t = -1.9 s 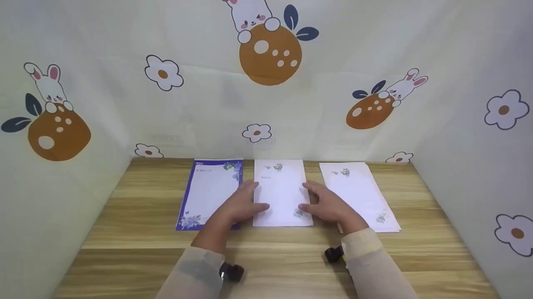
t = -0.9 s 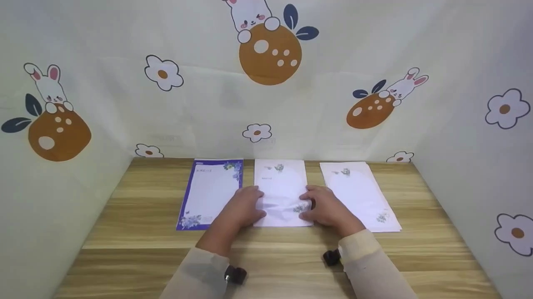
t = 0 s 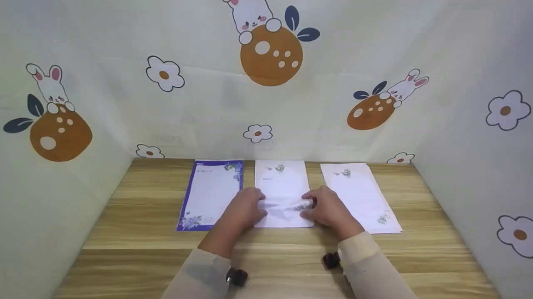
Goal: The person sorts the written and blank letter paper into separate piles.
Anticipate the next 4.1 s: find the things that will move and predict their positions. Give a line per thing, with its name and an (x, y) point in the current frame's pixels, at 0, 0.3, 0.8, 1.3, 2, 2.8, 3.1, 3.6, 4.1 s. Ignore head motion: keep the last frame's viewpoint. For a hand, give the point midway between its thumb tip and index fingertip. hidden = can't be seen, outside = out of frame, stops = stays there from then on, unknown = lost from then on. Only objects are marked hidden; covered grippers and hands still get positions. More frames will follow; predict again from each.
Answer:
white letter paper with writing: (282, 192) (283, 192) (281, 187) (254, 187) (218, 186) stops
left hand: (261, 207) (260, 200) (251, 190) (222, 190) (186, 193) (189, 187) (215, 183) (254, 181) (254, 187)
right hand: (299, 209) (301, 202) (306, 193) (278, 192) (243, 193) (245, 196) (266, 191) (303, 186) (308, 191)

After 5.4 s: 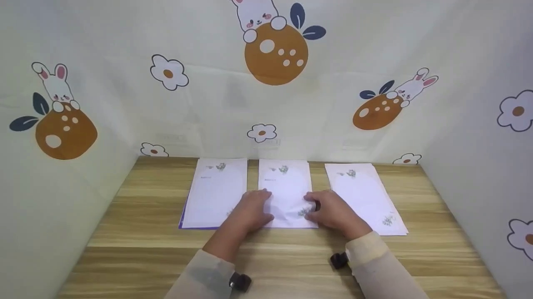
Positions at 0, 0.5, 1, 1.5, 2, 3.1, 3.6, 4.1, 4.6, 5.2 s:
white letter paper with writing: (286, 193) (285, 193) (286, 191) (273, 188) (239, 187) (218, 193) stops
blank white letter paper: hidden hidden hidden (294, 189) (294, 189) (294, 189) (294, 189) (294, 189) (294, 189) (287, 198)
left hand: (269, 206) (268, 201) (259, 190) (245, 187) (211, 185) (211, 184) (254, 184) (265, 187) (268, 198) (272, 209)
right hand: (302, 209) (302, 206) (308, 195) (295, 192) (260, 192) (250, 192) (288, 187) (307, 188) (303, 198) (298, 210)

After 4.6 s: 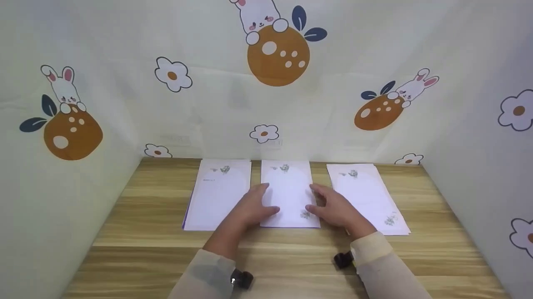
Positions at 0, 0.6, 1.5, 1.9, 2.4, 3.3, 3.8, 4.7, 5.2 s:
blank white letter paper: (288, 193) (289, 192) (291, 190) (294, 192) (316, 190) (365, 196) stops
left hand: (271, 198) (274, 209) (268, 195) (266, 192) (290, 191) (338, 200) (344, 207) (276, 182) (265, 188)
right hand: (305, 198) (300, 210) (309, 194) (315, 192) (339, 190) (389, 199) (388, 202) (320, 179) (307, 185)

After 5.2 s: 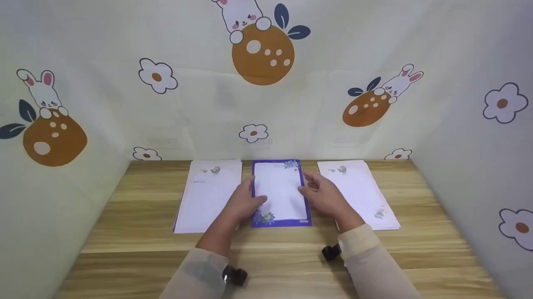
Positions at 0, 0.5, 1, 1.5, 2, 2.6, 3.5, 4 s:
blank blue-bordered letter paper: (279, 192) (279, 192) (279, 192) (280, 191) (283, 192) (298, 190) (350, 193) (357, 197)
left hand: (256, 188) (266, 200) (265, 204) (264, 203) (258, 193) (274, 189) (323, 196) (330, 200)
right hand: (298, 183) (290, 204) (293, 208) (293, 206) (303, 191) (318, 186) (366, 185) (377, 191)

